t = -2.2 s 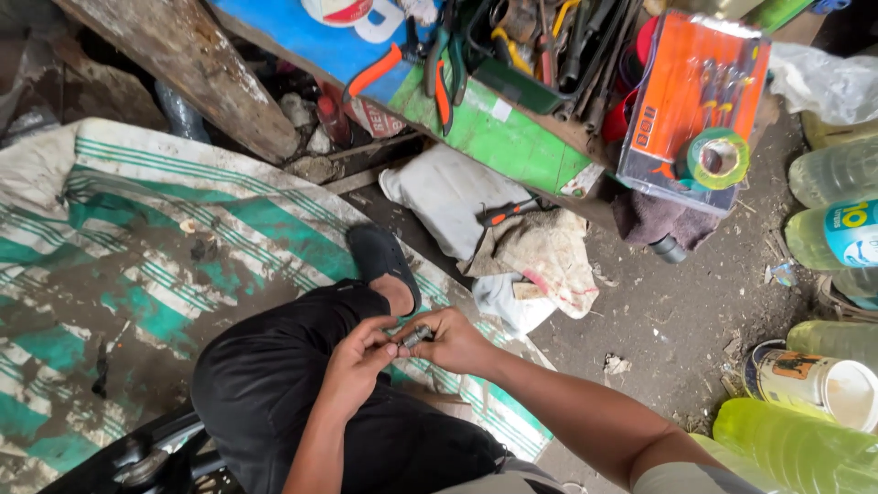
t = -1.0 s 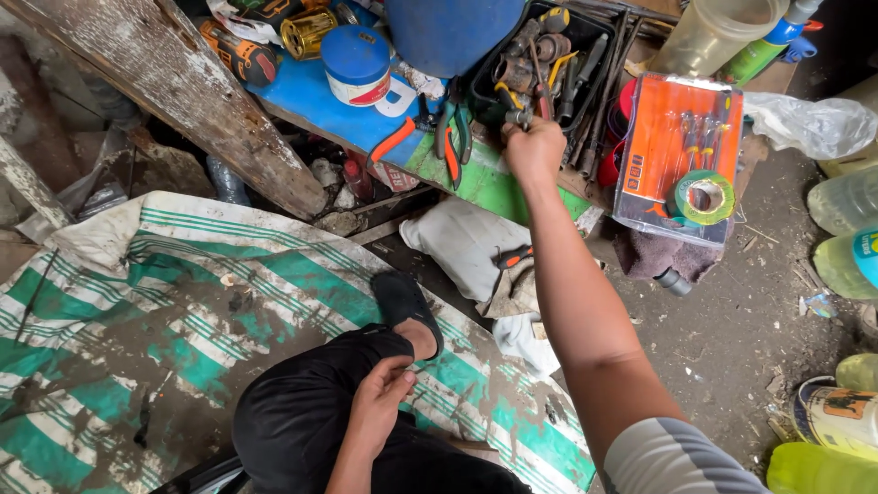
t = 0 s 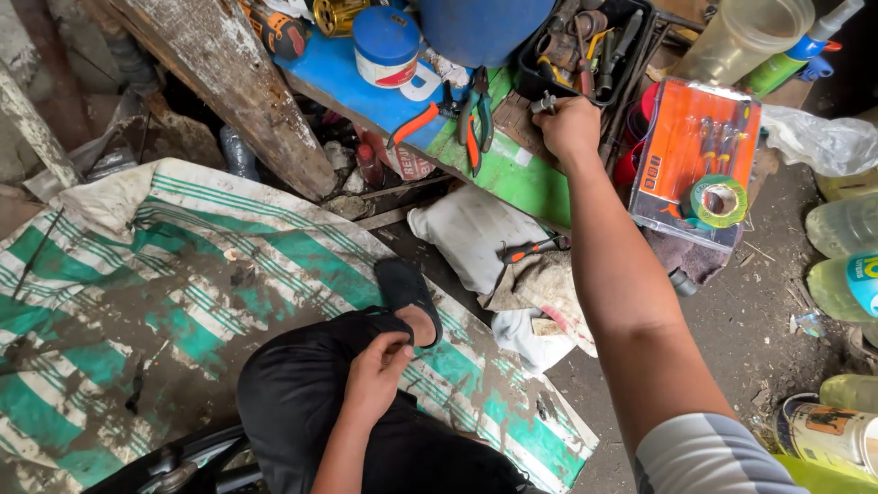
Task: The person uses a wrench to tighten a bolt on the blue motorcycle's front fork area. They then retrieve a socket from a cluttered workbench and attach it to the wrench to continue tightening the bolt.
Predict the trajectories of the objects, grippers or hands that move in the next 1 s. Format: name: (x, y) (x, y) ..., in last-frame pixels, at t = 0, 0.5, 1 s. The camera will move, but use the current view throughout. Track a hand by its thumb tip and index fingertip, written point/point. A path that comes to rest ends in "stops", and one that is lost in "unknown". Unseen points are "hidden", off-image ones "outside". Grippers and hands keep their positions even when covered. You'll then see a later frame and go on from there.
metal T-handle socket wrench: (545, 104) (554, 163) (367, 273)
left hand: (410, 348)/(409, 338) outside/(271, 486) outside
right hand: (536, 117)/(538, 117) (535, 181)/(531, 185) (377, 273)/(372, 263)

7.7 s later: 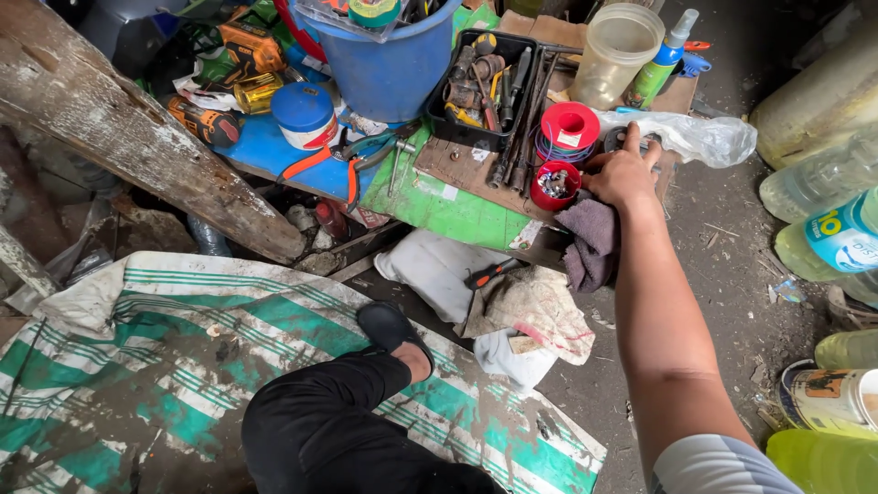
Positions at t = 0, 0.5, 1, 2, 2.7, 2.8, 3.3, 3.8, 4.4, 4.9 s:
metal T-handle socket wrench: (398, 162) (398, 162) (398, 162) (398, 162) (398, 162) (398, 162) (426, 158) (379, 441) (389, 489) (354, 446)
long silver socket: hidden hidden (539, 199) (359, 493) outside outside outside (371, 460) outside outside
short silver socket: (410, 148) (410, 148) (410, 148) (410, 148) (410, 148) (410, 148) (397, 266) (378, 440) outside (489, 160)
right hand: (577, 181)/(584, 168) (602, 150)/(608, 144) (561, 181)/(578, 170) (492, 188)/(506, 189) (467, 165)/(480, 165) (431, 166)/(446, 169) (430, 148)/(433, 156) (402, 427)/(411, 429) outside/(373, 489) (501, 169)/(499, 165)

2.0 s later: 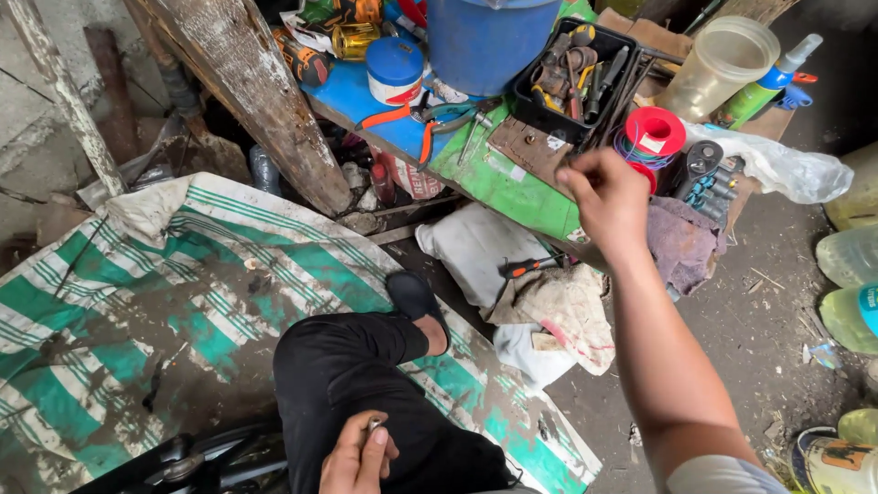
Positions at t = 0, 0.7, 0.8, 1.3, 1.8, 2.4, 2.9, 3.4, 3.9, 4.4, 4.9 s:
metal T-handle socket wrench: (473, 134) (473, 134) (473, 134) (498, 134) (421, 368) (427, 407) (401, 365) (377, 327) outside outside outside
long silver socket: (375, 425) (346, 475) (354, 469) outside (397, 393) (374, 444) (366, 481) outside outside outside outside
short silver socket: (487, 123) (487, 123) (487, 123) (458, 226) (417, 370) (405, 425) (558, 148) hidden hidden hidden hidden
left hand: (383, 428)/(393, 423) (358, 473)/(358, 457) (367, 471)/(364, 453) (349, 489)/(352, 466) (423, 380)/(416, 353) (397, 425)/(411, 427) (392, 469)/(395, 452) outside outside outside outside
right hand: (560, 172)/(573, 175) (532, 150)/(544, 154) (498, 145)/(510, 151) (499, 128)/(499, 137) (433, 370)/(438, 376) (413, 443)/(399, 415) (565, 161)/(563, 158) (408, 303)/(407, 308) outside outside outside

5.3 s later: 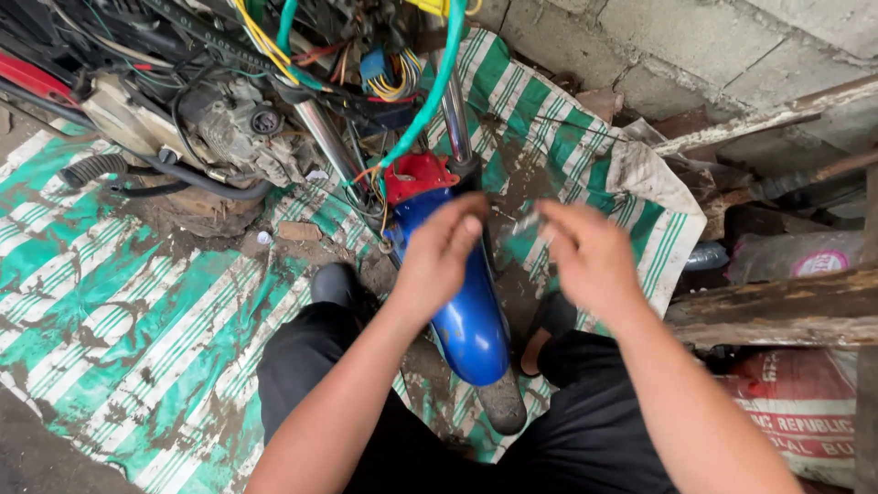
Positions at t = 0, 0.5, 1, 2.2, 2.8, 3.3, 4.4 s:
left hand: (477, 219)/(485, 201) (436, 151)/(447, 155) (441, 156)/(449, 119) (451, 152)/(432, 141) (446, 150)/(429, 148) (441, 152)/(425, 153) (429, 143)/(426, 158)
right hand: (544, 232)/(537, 206) (478, 109)/(487, 126) (482, 111)/(474, 129) (437, 81)/(435, 83) (463, 117)/(457, 117) (437, 95)/(431, 97) (442, 75)/(446, 63)

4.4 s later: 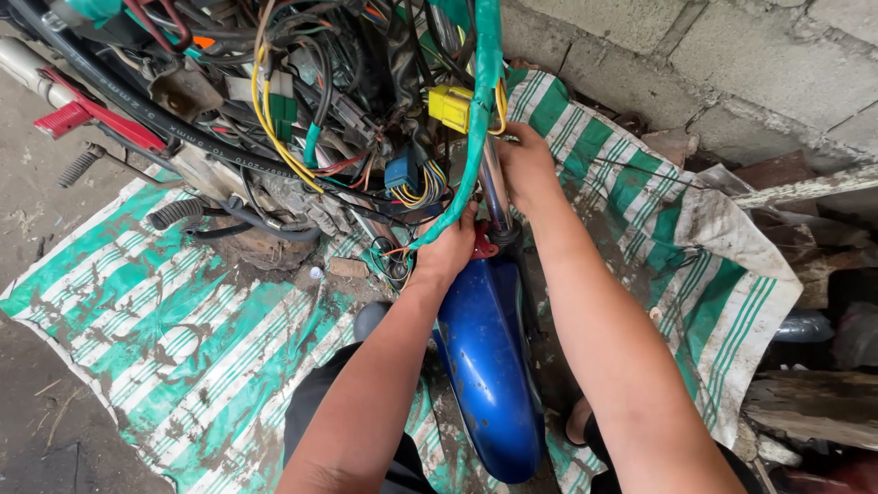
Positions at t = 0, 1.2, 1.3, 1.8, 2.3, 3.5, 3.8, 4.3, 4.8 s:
left hand: (471, 206)/(469, 218) (493, 208)/(467, 212) (493, 207)/(473, 208) (485, 206)/(470, 198) (479, 207)/(468, 187) (483, 207)/(475, 188) (483, 207)/(470, 187) (478, 212)/(466, 190) (484, 209)/(474, 203)
right hand: (488, 140)/(493, 126) (481, 151)/(476, 150) (463, 146)/(461, 142) (464, 151)/(467, 133) (485, 156)/(488, 122) (505, 135)/(502, 136) (520, 142)/(525, 140) (538, 147)/(538, 157) (518, 144)/(507, 156)

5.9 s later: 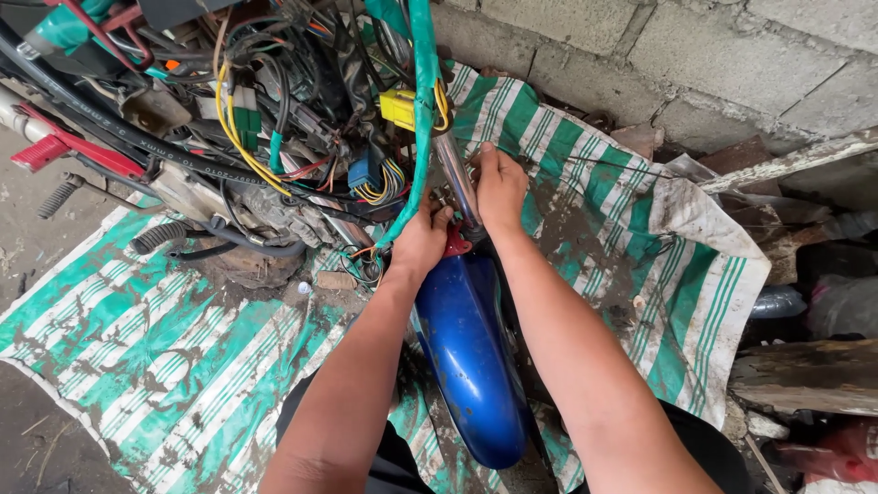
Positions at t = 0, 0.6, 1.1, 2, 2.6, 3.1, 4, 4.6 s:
left hand: (448, 210)/(432, 188) (460, 216)/(445, 208) (460, 211)/(447, 209) (450, 208)/(441, 193) (462, 213)/(446, 210) (445, 202)/(435, 192) (451, 209)/(442, 193) (461, 211)/(446, 203)
right hand: (492, 143)/(474, 164) (505, 143)/(510, 143) (500, 140)/(496, 150) (503, 141)/(494, 150) (504, 141)/(495, 150) (504, 142)/(493, 151) (507, 140)/(503, 145) (505, 139)/(503, 142)

